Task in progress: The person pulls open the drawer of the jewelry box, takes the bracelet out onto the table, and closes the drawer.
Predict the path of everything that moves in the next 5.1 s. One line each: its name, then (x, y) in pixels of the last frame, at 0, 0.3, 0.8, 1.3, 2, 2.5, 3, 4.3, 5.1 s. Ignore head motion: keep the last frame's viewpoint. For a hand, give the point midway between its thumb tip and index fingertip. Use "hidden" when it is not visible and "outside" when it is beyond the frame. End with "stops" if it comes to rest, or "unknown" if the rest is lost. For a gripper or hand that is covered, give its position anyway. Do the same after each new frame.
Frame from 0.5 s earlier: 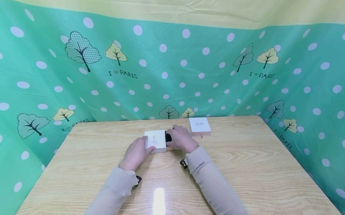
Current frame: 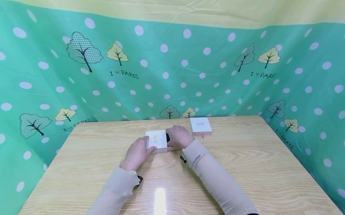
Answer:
grey bangle bracelet: hidden hidden hidden hidden (172, 136) (176, 135) (179, 136) (189, 139) (189, 142)
right hand: (165, 141) (165, 141) (166, 140) (166, 140) (167, 137) (172, 135) (176, 135) (185, 139) (187, 143)

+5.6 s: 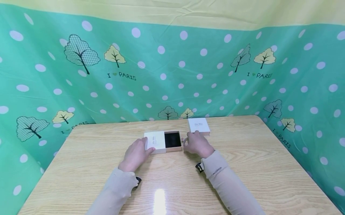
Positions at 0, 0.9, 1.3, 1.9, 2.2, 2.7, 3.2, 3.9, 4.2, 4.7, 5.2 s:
right hand: (185, 145) (185, 146) (184, 145) (182, 138) (181, 139) (180, 140) (179, 140) (176, 141) (175, 142) stops

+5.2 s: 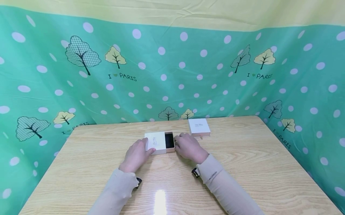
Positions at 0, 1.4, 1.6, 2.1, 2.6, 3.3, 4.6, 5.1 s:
right hand: (173, 144) (171, 145) (171, 145) (169, 147) (167, 150) (164, 150) (164, 138) (159, 136)

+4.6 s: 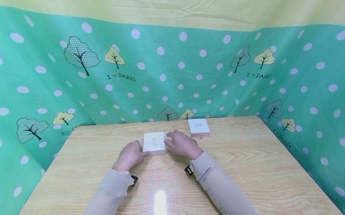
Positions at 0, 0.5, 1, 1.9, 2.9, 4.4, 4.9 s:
left hand: (143, 153) (143, 154) (144, 150) (142, 147) stops

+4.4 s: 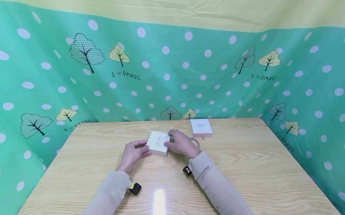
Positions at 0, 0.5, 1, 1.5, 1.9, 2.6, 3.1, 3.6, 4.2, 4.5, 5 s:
left hand: (145, 146) (145, 145) (145, 144) (145, 145) (145, 145) (148, 145) (148, 144) (147, 145) (147, 144) (147, 144) (142, 139)
right hand: (164, 140) (165, 141) (165, 141) (165, 143) (164, 143) (165, 143) (166, 143) (166, 144) (166, 146) (166, 146) (171, 139)

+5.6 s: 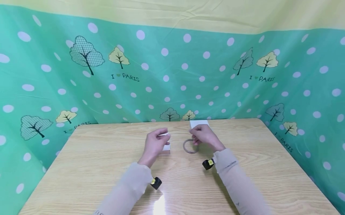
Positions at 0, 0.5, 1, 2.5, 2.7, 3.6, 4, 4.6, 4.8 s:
white jewelry box with drawer: (199, 124) (199, 124) (200, 128) (201, 128) (201, 128) (202, 129) (205, 130) (208, 131) (209, 132)
left hand: (166, 132) (186, 132) (193, 132) (192, 131) (192, 132) (194, 134) (197, 134) (199, 135) (200, 135)
right hand: (188, 133) (200, 131) (207, 128) (208, 131) (208, 131) (209, 132) (212, 133) (215, 135) (216, 136)

